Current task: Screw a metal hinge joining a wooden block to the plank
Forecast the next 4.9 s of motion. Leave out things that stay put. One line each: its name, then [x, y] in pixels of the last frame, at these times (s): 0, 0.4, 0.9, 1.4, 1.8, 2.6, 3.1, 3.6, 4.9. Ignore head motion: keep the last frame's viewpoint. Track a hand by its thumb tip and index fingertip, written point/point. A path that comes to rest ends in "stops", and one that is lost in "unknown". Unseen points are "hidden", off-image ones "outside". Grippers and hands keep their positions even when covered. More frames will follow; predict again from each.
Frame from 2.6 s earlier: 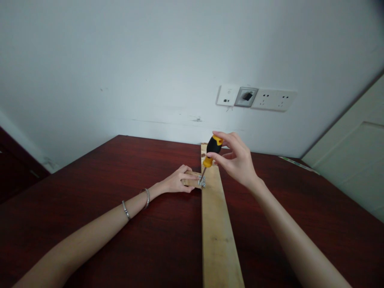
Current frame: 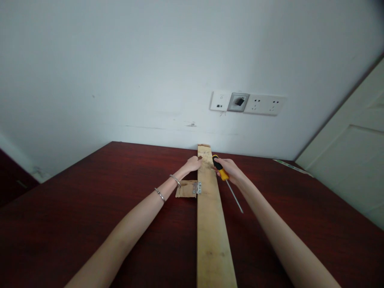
yellow and black screwdriver: [224, 176] [225, 173] [238, 162] [236, 146] [225, 148] [211, 145] [208, 146] [207, 147] [202, 150]
left hand: [204, 161]/[203, 166] [202, 161]/[202, 162] [203, 159]/[203, 157] stops
right hand: [214, 159]/[214, 164] [215, 157]/[215, 160] [231, 141]/[229, 143] [237, 141]/[241, 126] [226, 142]/[230, 130] [219, 128]/[212, 126] [213, 132]/[208, 127] [212, 133]/[206, 128] [199, 142]/[203, 127]

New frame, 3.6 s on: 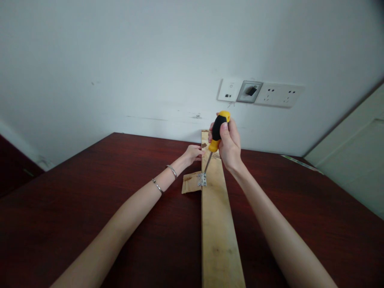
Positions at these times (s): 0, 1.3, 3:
yellow and black screwdriver: [216, 138] [211, 141] [216, 148]
right hand: [224, 123]/[216, 117] [209, 133]/[214, 116] [220, 141]/[226, 121]

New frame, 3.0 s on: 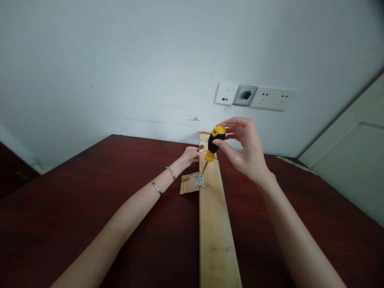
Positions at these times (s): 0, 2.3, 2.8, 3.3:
right hand: [216, 143]/[221, 124] [221, 144]/[212, 131] [221, 144]/[213, 130] [222, 145]/[213, 126]

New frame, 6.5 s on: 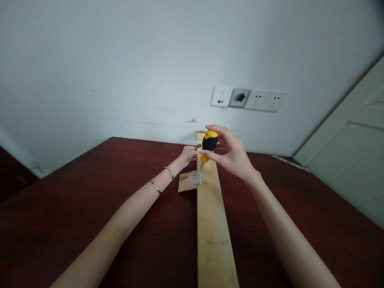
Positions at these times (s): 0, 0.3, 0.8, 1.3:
right hand: [204, 154]/[205, 129] [203, 152]/[208, 129] [203, 150]/[210, 127] [206, 147]/[215, 123]

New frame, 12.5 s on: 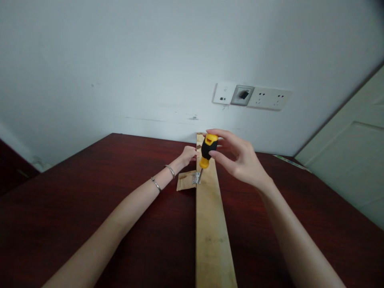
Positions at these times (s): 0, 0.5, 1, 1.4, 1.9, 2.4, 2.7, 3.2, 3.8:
yellow and black screwdriver: [206, 156] [207, 156] [214, 149] [237, 154] [229, 173] [229, 177] [229, 177] [230, 177] [231, 180]
right hand: [210, 154]/[206, 135] [210, 154]/[208, 135] [215, 144]/[222, 123] [237, 134]/[239, 132] [223, 158]/[225, 156] [222, 163]/[224, 161] [222, 163]/[224, 161] [221, 162]/[225, 161] [225, 169]/[224, 165]

